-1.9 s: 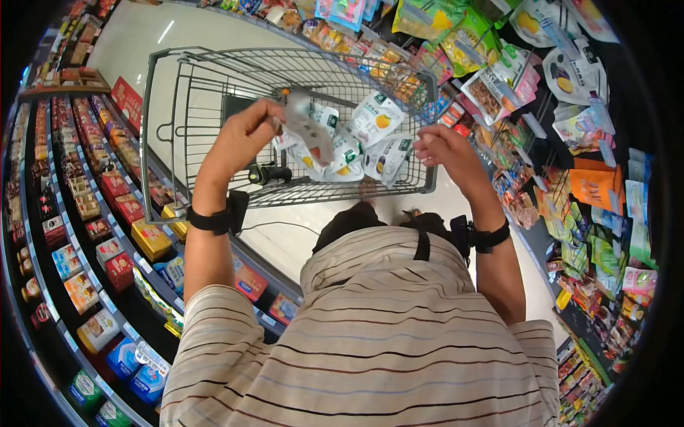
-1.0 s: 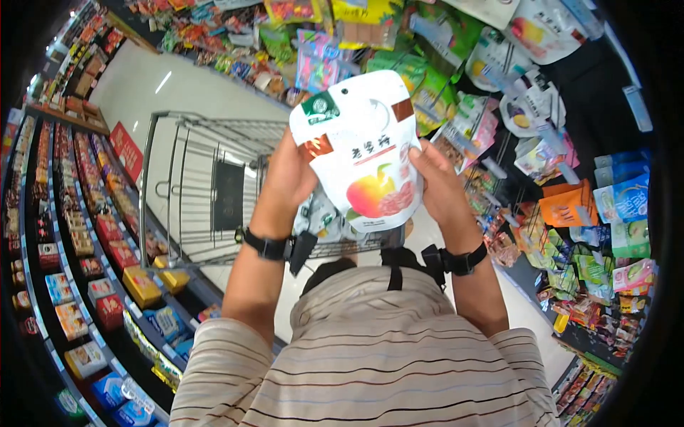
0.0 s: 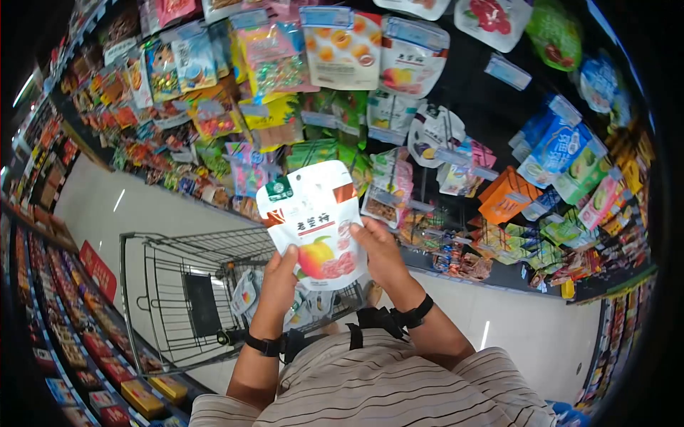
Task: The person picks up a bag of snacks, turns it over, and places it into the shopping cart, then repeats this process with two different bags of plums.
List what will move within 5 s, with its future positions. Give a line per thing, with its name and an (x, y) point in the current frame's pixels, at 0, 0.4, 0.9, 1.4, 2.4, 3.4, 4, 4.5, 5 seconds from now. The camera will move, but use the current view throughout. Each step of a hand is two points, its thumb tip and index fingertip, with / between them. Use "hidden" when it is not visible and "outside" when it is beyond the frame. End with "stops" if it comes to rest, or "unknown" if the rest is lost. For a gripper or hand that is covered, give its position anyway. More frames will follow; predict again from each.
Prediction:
white plum pouch with red band and peach picture: (315, 224) (333, 231) (376, 222) (344, 213) (414, 168) (449, 144) (440, 103) (440, 112) (449, 141)
left hand: (293, 248)/(301, 238) (302, 246)/(312, 236) (347, 257)/(314, 216) (329, 205)/(360, 193) (389, 170)/(416, 163) (428, 150)/(401, 140) (432, 114)/(406, 98) (427, 127)/(402, 105) (443, 161)/(416, 134)
right hand: (354, 227)/(346, 220) (358, 244)/(355, 227) (398, 239)/(399, 219) (372, 297)/(368, 252) (465, 218)/(450, 206) (490, 174)/(470, 152) (464, 119)/(449, 110) (466, 126)/(450, 118) (469, 156)/(452, 148)

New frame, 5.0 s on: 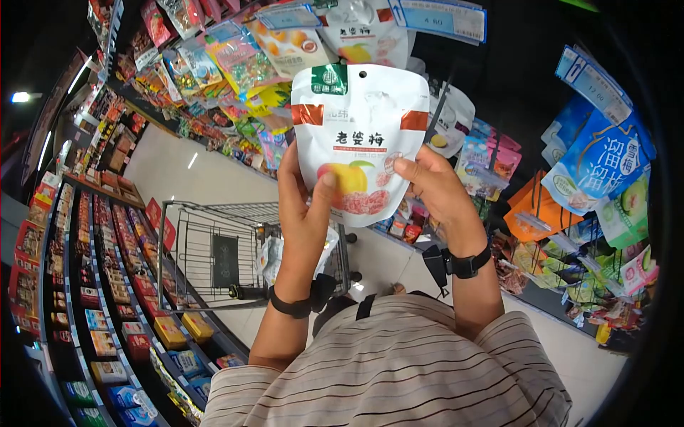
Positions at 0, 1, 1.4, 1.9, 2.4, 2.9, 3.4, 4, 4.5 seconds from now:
white plum pouch with red band and peach picture: (359, 143) (318, 169) (285, 173) (287, 176) (293, 147) (269, 145) (268, 158) (261, 165) (248, 163)
left hand: (329, 174)/(298, 142) (313, 165)/(340, 145) (270, 169)/(324, 145) (267, 168)/(331, 146) (281, 141)/(304, 127) (246, 146)/(300, 117) (233, 164)/(288, 123) (236, 172)/(283, 136) (240, 162)/(300, 139)
right hand: (397, 162)/(385, 148) (335, 220)/(334, 162) (308, 254)/(292, 220) (312, 248)/(298, 219) (298, 212)/(303, 158) (286, 218)/(266, 168) (282, 212)/(267, 166) (285, 214)/(277, 170) (323, 175)/(308, 155)

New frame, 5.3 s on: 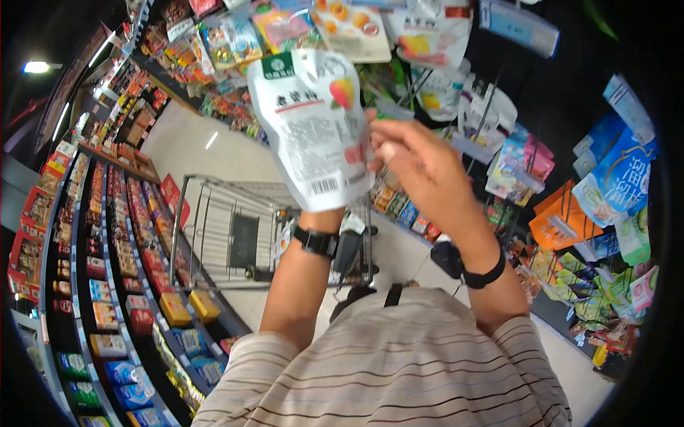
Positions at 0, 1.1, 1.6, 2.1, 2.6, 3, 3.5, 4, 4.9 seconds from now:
white plum pouch with red band and peach picture: (311, 128) (377, 63) (379, 59) (390, 55) (450, 44) stops
left hand: (317, 126)/(358, 109) (365, 54)/(360, 50) (366, 49)/(361, 46) (380, 45)/(374, 44) (381, 52)/(364, 47) (293, 168)/(293, 165) (307, 245)/(305, 249) (291, 246)/(289, 246) (288, 249)/(289, 247)
right hand: (385, 154)/(375, 135) (439, 65)/(425, 50) (434, 60)/(424, 46) (441, 58)/(435, 54) (454, 83)/(462, 64) (431, 186)/(423, 178) (366, 225)/(366, 226) (349, 243)/(350, 243) (331, 251)/(334, 251)

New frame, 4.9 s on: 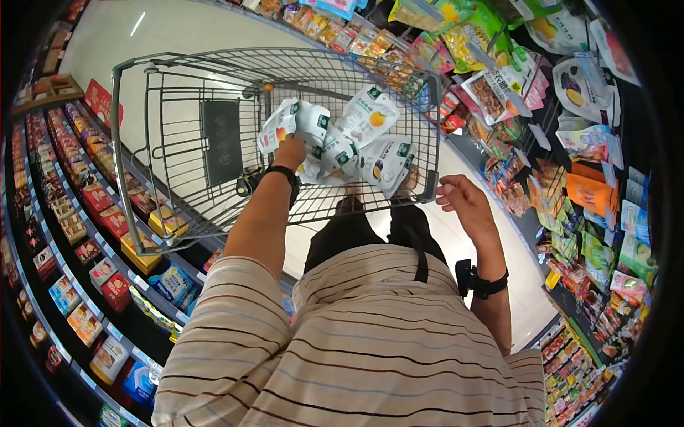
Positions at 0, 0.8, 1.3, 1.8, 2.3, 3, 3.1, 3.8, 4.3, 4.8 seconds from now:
white plum pouch with red band and peach picture: (278, 125) (298, 115) (356, 134) (427, 102) (476, 97) (548, 120) (550, 123) (566, 149) (580, 149) (634, 169)
left hand: (301, 145)/(298, 141) (232, 180)/(258, 146) (198, 112)/(260, 77) (389, 138)/(396, 102) (464, 147)/(457, 101) (536, 193)/(525, 112) (535, 193)/(523, 110) (547, 192)/(523, 106) (570, 153)/(575, 137) (630, 169)/(612, 114)
right hand: (449, 188)/(441, 183) (405, 151)/(405, 108) (432, 181)/(397, 143) (492, 168)/(473, 125) (540, 178)/(523, 138) (578, 200)/(572, 155) (580, 201)/(575, 158) (573, 249)/(590, 195) (520, 342)/(556, 316) (630, 256)/(635, 209)

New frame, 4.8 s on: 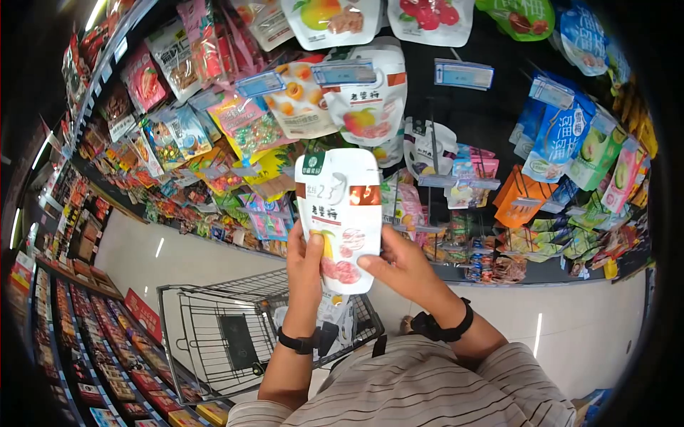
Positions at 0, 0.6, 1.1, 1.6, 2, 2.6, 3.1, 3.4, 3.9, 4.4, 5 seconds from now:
white plum pouch with red band and peach picture: (340, 219) (369, 157) (358, 143) (352, 122) (344, 121) (354, 117) (362, 103) (365, 98) (374, 110) stops
left hand: (313, 235)/(311, 219) (369, 174)/(340, 155) (365, 161)/(336, 144) (363, 136)/(334, 122) (356, 136)/(325, 124) (360, 126)/(341, 115) (371, 108)/(349, 101) (370, 104)/(349, 97) (337, 163)/(308, 153) (281, 328)/(276, 330) (281, 321)/(279, 321)
right hand: (362, 260)/(358, 232) (413, 169)/(402, 156) (411, 152)/(401, 142) (407, 128)/(397, 121) (395, 128)/(387, 121) (396, 128)/(393, 114) (401, 119)/(401, 103) (405, 115)/(403, 99) (418, 150)/(412, 135) (361, 297)/(360, 294) (345, 314)/(345, 313)

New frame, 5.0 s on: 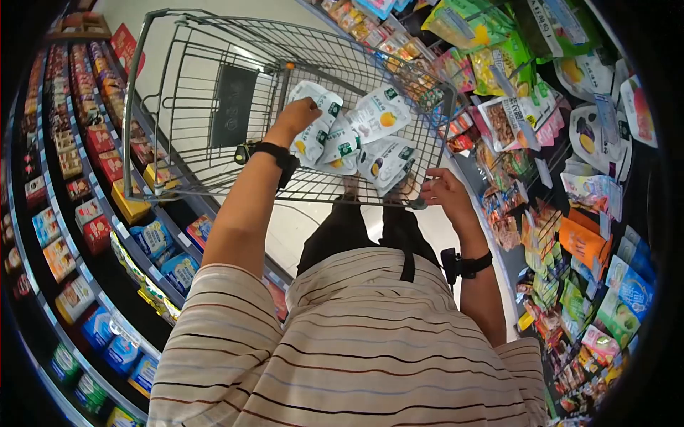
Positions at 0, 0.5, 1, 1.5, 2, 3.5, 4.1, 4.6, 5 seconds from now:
white plum pouch with teal stripe and yellow fruit: (318, 101) (317, 99) (316, 100) (316, 100) (317, 100) (338, 125) (397, 137) (459, 120) (462, 116)
left hand: (320, 113)/(314, 109) (320, 116)/(319, 110) (344, 154)/(347, 147) (346, 146)/(349, 142) (329, 135)/(327, 131) (300, 93)/(302, 99) (339, 90)/(339, 70) (425, 188)/(437, 125) (447, 193)/(454, 108)
right hand: (432, 181)/(427, 174) (425, 186)/(420, 184) (417, 181)/(411, 180) (417, 183)/(411, 183) (417, 182)/(411, 183) (374, 169)/(388, 126) (442, 156)/(422, 155) (496, 160)/(483, 141) (443, 187)/(469, 144)

